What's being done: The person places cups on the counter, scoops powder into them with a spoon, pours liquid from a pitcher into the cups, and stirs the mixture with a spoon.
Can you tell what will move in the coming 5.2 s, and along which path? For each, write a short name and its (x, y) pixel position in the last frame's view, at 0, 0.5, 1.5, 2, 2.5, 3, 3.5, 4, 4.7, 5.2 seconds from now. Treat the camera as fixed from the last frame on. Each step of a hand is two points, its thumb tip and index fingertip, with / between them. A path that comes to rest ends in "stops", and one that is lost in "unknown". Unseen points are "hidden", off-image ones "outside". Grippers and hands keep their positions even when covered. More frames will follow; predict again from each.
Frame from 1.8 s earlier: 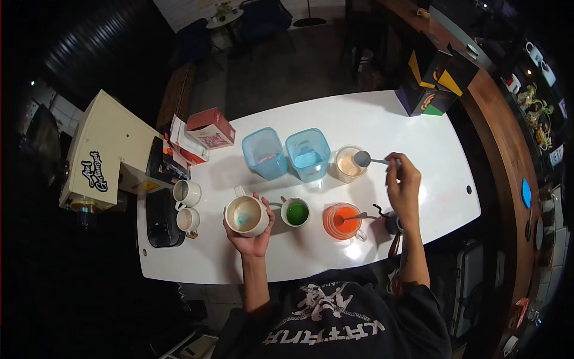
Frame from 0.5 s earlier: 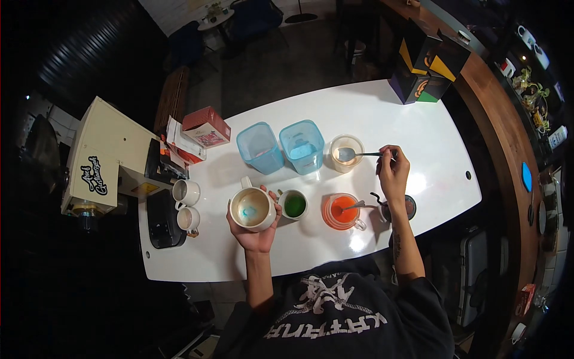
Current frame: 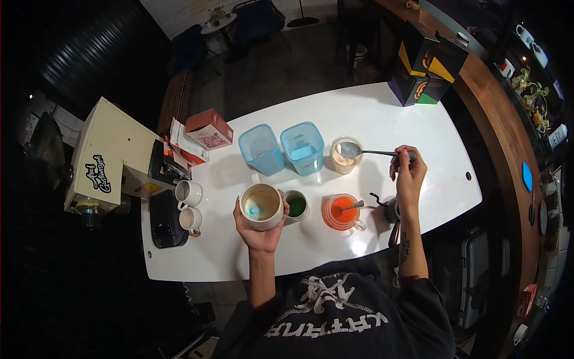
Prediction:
white ceramic mug: (261, 206) (273, 205) (242, 221) (248, 219) (254, 212) (265, 211) (265, 224) (242, 233) (240, 230) (245, 230)
long metal spoon: (377, 153) (339, 175) (370, 150) (366, 159) stops
black gooseneck kettle: (395, 209) (395, 209) (395, 209) (395, 209) (398, 209) (403, 205) (387, 211) (257, 216) (232, 213) (243, 214)
left hand: (236, 200)/(260, 185) (248, 201)/(269, 187) (222, 220)/(235, 195) (223, 219)/(243, 195) (230, 209)/(252, 184) (240, 203)/(266, 185) (243, 208)/(267, 200) (222, 221)/(239, 212) (222, 214)/(243, 207) (227, 213)/(249, 208)
right hand: (404, 148)/(395, 151) (393, 164)/(377, 169) (392, 147)/(386, 149) (378, 163)/(384, 151) (391, 233)/(412, 199) (401, 226)/(417, 199) (404, 243)/(419, 196) (298, 249)/(254, 215) (274, 252)/(219, 223) (279, 255)/(225, 225)

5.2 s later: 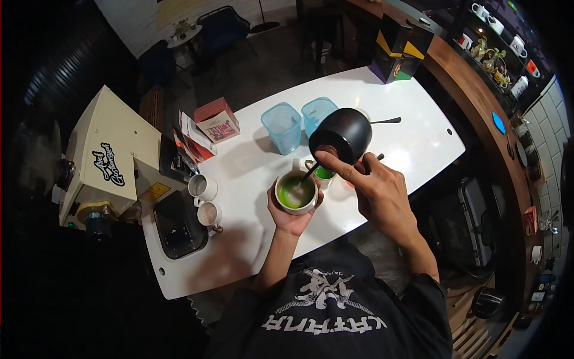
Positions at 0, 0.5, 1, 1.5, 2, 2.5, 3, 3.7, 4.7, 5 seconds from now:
white ceramic mug: (296, 192) (287, 194) (282, 199) (281, 199) (282, 199) (283, 199) (283, 199) (285, 198) (293, 200) (295, 202)
black gooseneck kettle: (342, 136) (331, 143) (314, 151) (315, 151) (314, 147) (315, 147) (318, 147) (328, 149) (421, 167) (412, 163)
left hand: (273, 181)/(298, 169) (262, 186)/(286, 170) (257, 192)/(278, 176) (257, 193)/(278, 177) (259, 193)/(279, 175) (260, 193)/(282, 176) (261, 191)/(282, 174) (263, 191)/(289, 174) (272, 190)/(297, 177) (275, 193)/(294, 179)
right hand: (361, 182)/(321, 154) (357, 185)/(316, 158) (342, 190)/(298, 168) (346, 190)/(299, 169) (344, 185)/(297, 166) (345, 185)/(298, 167) (346, 184)/(302, 165) (355, 182)/(323, 144) (425, 180)/(433, 155) (416, 176)/(425, 154)

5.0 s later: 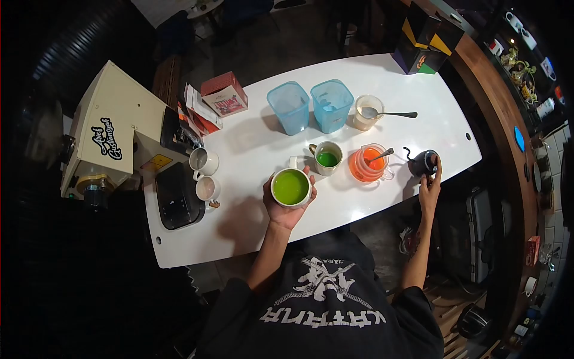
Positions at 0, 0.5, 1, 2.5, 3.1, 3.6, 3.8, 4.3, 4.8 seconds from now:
white ceramic mug: (291, 188) (296, 189) (303, 189) (301, 190) (296, 191) (295, 192) stops
small metal spoon: (380, 156) (380, 156) (383, 155) (311, 184) (303, 184) (294, 190) (293, 195) (296, 183) (291, 182)
left hand: (271, 176)/(293, 164) (277, 177)/(301, 167) (284, 176)/(307, 167) (277, 178)/(303, 166) (273, 180)/(301, 169) (272, 180)/(301, 169) (273, 181)/(295, 174) (268, 179)/(297, 167) (268, 178)/(297, 166)
right hand: (425, 178)/(438, 156) (424, 174)/(439, 158) (384, 154)/(388, 149) (323, 190)/(322, 180) (313, 192)/(310, 183) (307, 194)/(302, 186) (310, 202)/(304, 194) (311, 193)/(307, 184) (308, 193)/(303, 181)

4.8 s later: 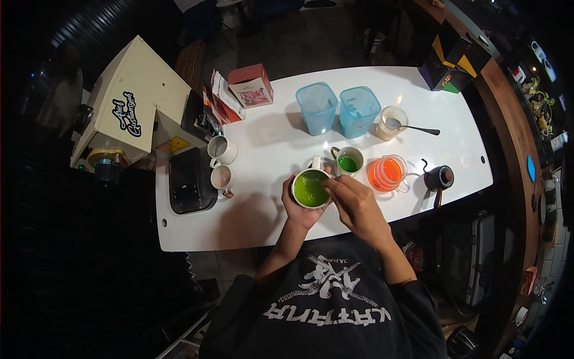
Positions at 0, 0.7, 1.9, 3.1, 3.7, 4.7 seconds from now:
small metal spoon: (321, 183) (329, 185) (318, 201) (313, 184) (317, 180) (319, 184)
left hand: (289, 175)/(320, 167) (289, 174)/(317, 165) (286, 176)/(321, 168) (284, 176)/(312, 167) (282, 177)/(310, 168) (282, 181)/(305, 172)
right hand: (331, 195)/(328, 183) (344, 201)/(331, 185) (332, 207)/(324, 196) (319, 193)/(315, 184) (327, 188)/(322, 179) (328, 193)/(323, 183)

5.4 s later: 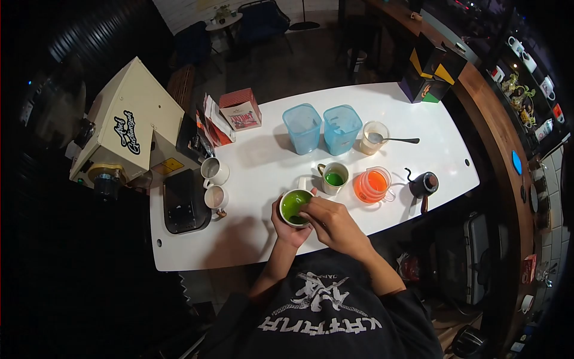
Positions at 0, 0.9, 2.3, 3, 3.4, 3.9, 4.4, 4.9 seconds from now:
white ceramic mug: (298, 207) (296, 209) (304, 210) (309, 210) (311, 212) (314, 212) (318, 213) (318, 214)
small metal spoon: (300, 214) (306, 210) (316, 205) (312, 214) (320, 219) (322, 223) (326, 223) (329, 225)
left hand: (279, 196)/(303, 190) (276, 197)/(298, 191) (281, 197)/(306, 192) (291, 196)/(316, 194) (294, 196)/(321, 193) (297, 197)/(323, 197) stops
right hand: (309, 218)/(304, 210) (317, 216)/(312, 206) (330, 213)/(324, 202) (324, 221)/(318, 211) (333, 225)/(325, 214) (335, 227)/(329, 216) (337, 231)/(331, 219) (339, 230)/(334, 221)

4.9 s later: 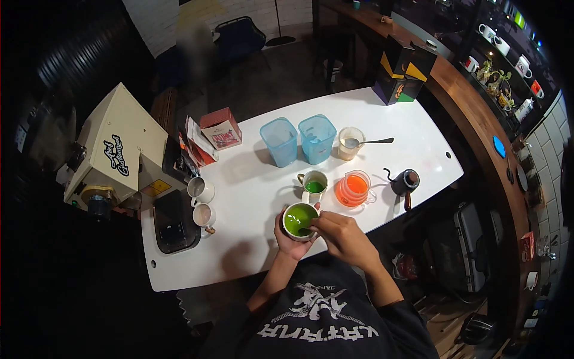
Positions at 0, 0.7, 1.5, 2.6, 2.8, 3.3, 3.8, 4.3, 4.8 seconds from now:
small metal spoon: (308, 228) (311, 213) (305, 224) (357, 204) (383, 186) (367, 187) stops
left hand: (282, 208)/(307, 203) (281, 210)/(305, 205) (285, 206)/(313, 201) (289, 207)/(318, 201) (291, 205)/(321, 200) (288, 207)/(314, 199) (282, 209)/(308, 199) (281, 210)/(309, 201) (268, 221)/(280, 209)
right hand: (318, 233)/(313, 224) (319, 224)/(314, 214) (316, 232)/(309, 223) (388, 207)/(380, 204) (411, 189)/(402, 187) (375, 183)/(374, 185) (370, 190)/(379, 180) (299, 245)/(311, 201) (298, 242)/(307, 205)

